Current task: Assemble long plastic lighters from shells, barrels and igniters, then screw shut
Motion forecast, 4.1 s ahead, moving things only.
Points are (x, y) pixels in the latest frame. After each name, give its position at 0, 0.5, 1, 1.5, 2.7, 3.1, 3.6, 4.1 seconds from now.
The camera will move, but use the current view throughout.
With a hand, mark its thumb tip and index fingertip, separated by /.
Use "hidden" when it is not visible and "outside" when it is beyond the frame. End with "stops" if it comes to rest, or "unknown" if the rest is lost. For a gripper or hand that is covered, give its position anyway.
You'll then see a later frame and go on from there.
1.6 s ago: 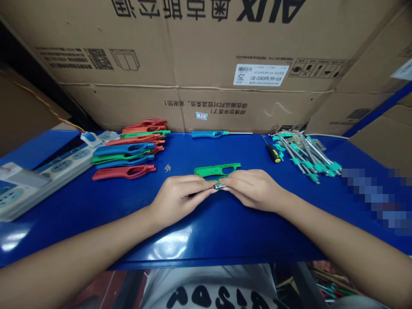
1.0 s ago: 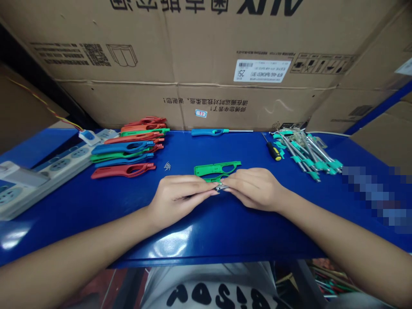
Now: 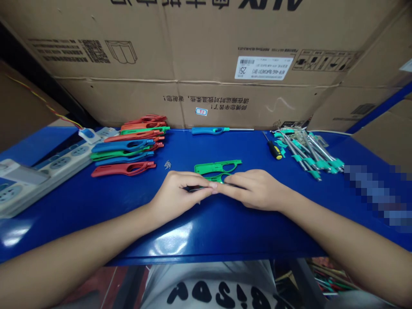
green lighter shell half: (216, 179) (216, 179) (216, 179) (227, 184) (221, 182) stops
metal barrel with teal collar: (230, 186) (236, 186) (241, 186) (242, 184) (241, 178) (241, 177) (240, 183) (241, 186)
black igniter with white wire: (192, 188) (195, 183) (215, 181) stops
left hand: (216, 190)/(218, 190) (216, 191)/(218, 165) (212, 184)/(217, 181) stops
right hand: (232, 187)/(212, 184) (239, 172)/(225, 167) (245, 189)/(238, 188) (245, 185)/(239, 183) (245, 178)/(244, 181) (244, 175)/(244, 180) (243, 185)/(246, 189) (245, 187)/(248, 192)

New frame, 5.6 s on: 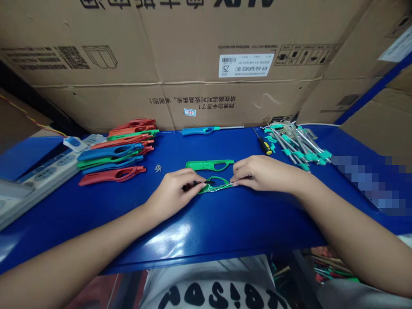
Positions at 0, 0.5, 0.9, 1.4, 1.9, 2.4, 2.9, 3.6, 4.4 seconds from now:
metal barrel with teal collar: (232, 184) (229, 184) (227, 184) (226, 184) (226, 182) (230, 183) (230, 183) (230, 183) (249, 179)
left hand: (205, 185)/(208, 184) (203, 183)/(206, 183) (202, 183)/(204, 184) (199, 182)/(203, 182) (201, 181)/(203, 182) (200, 180)/(202, 181) (201, 182)/(203, 182) (200, 193)/(202, 187) (204, 193)/(209, 180)
right hand: (235, 183)/(234, 188) (233, 186)/(234, 192) (221, 191)/(219, 186) (220, 190)/(222, 185) (221, 189)/(220, 186) (224, 192)/(223, 185) (225, 191)/(223, 185) (223, 190)/(223, 186) (218, 182)/(219, 185)

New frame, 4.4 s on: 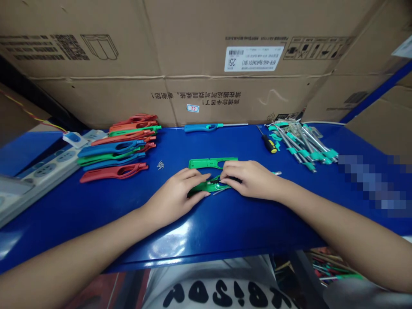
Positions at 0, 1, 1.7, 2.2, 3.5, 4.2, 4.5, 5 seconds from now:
metal barrel with teal collar: (255, 178) (235, 181) (237, 182) (255, 178) hidden (253, 176) stops
small teal trigger piece: hidden hidden hidden hidden (222, 176) (213, 181) stops
left hand: (209, 192)/(214, 177) (206, 194)/(217, 189) (206, 193)/(218, 190) (203, 190)/(213, 186) (207, 188)/(214, 179) (203, 190)/(209, 183) stops
right hand: (222, 180)/(223, 183) (229, 190)/(229, 187) (230, 190)/(229, 188) (279, 148)/(269, 138) (227, 178)/(227, 179) (221, 184)/(221, 185) stops

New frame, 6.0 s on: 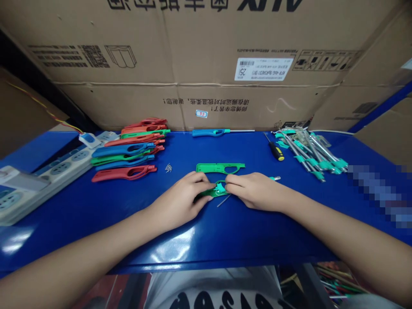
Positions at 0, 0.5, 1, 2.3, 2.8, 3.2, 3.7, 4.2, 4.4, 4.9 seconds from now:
green lighter shell half: (213, 191) (213, 192) (216, 190) (221, 187) (221, 186) (220, 186) (225, 188) stops
metal barrel with teal collar: (258, 183) (258, 182) (259, 180) (267, 184) stops
clear silvery gas tank: hidden hidden hidden hidden hidden hidden (210, 179) (203, 173) (204, 174) (209, 181)
left hand: (213, 196)/(220, 190) (211, 196)/(219, 183) (214, 197)/(218, 188) (208, 194)/(224, 181) (208, 191)/(216, 183) (211, 192)/(219, 184) (221, 184)/(228, 179) (215, 173)/(206, 184) (213, 171)/(211, 181) (216, 183)/(216, 184)
right hand: (236, 190)/(230, 193) (233, 191)/(229, 193) (225, 190)/(228, 190) (298, 140)/(307, 134) (295, 140)/(303, 139) (310, 131)/(313, 135) (221, 180)/(223, 189) (225, 201)/(224, 202) (224, 192)/(225, 193) (225, 187)/(224, 191)

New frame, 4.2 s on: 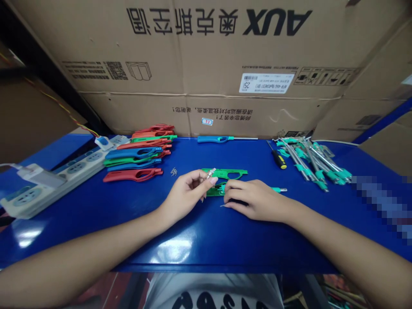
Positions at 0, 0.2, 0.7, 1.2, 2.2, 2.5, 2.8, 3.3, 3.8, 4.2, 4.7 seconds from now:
clear silvery gas tank: (207, 178) (208, 178) (212, 185) (213, 188) (213, 191) (213, 191) (213, 191) (213, 191) (212, 186) stops
left hand: (219, 178)/(210, 188) (216, 176)/(215, 185) (219, 188)/(219, 189) (221, 191)/(222, 189) (223, 194)/(226, 191) (223, 195)/(225, 191) (223, 194)/(226, 191) (224, 195)/(227, 191) (221, 190)/(221, 184) (219, 187)/(224, 184) (221, 190)/(222, 183)
right hand: (228, 206)/(227, 207) (227, 197)/(227, 198) (228, 192)/(227, 196) (230, 188)/(227, 186) (229, 195)/(227, 186) (229, 195)/(228, 185) (231, 194)/(228, 186) (230, 195)/(228, 186) (233, 190)/(229, 191) (232, 190)/(227, 193) (232, 185)/(228, 187)

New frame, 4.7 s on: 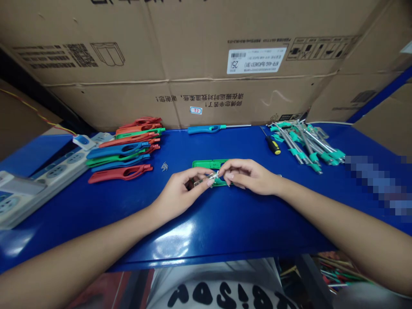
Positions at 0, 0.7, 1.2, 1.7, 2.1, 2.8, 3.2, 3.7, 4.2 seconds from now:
left hand: (213, 182)/(215, 174) (213, 182)/(216, 177) (214, 182)/(217, 179) stops
right hand: (224, 176)/(220, 178) (222, 179)/(222, 182) (222, 178)/(226, 185) (221, 179)/(226, 186) (221, 181)/(228, 187) (219, 180)/(226, 185) stops

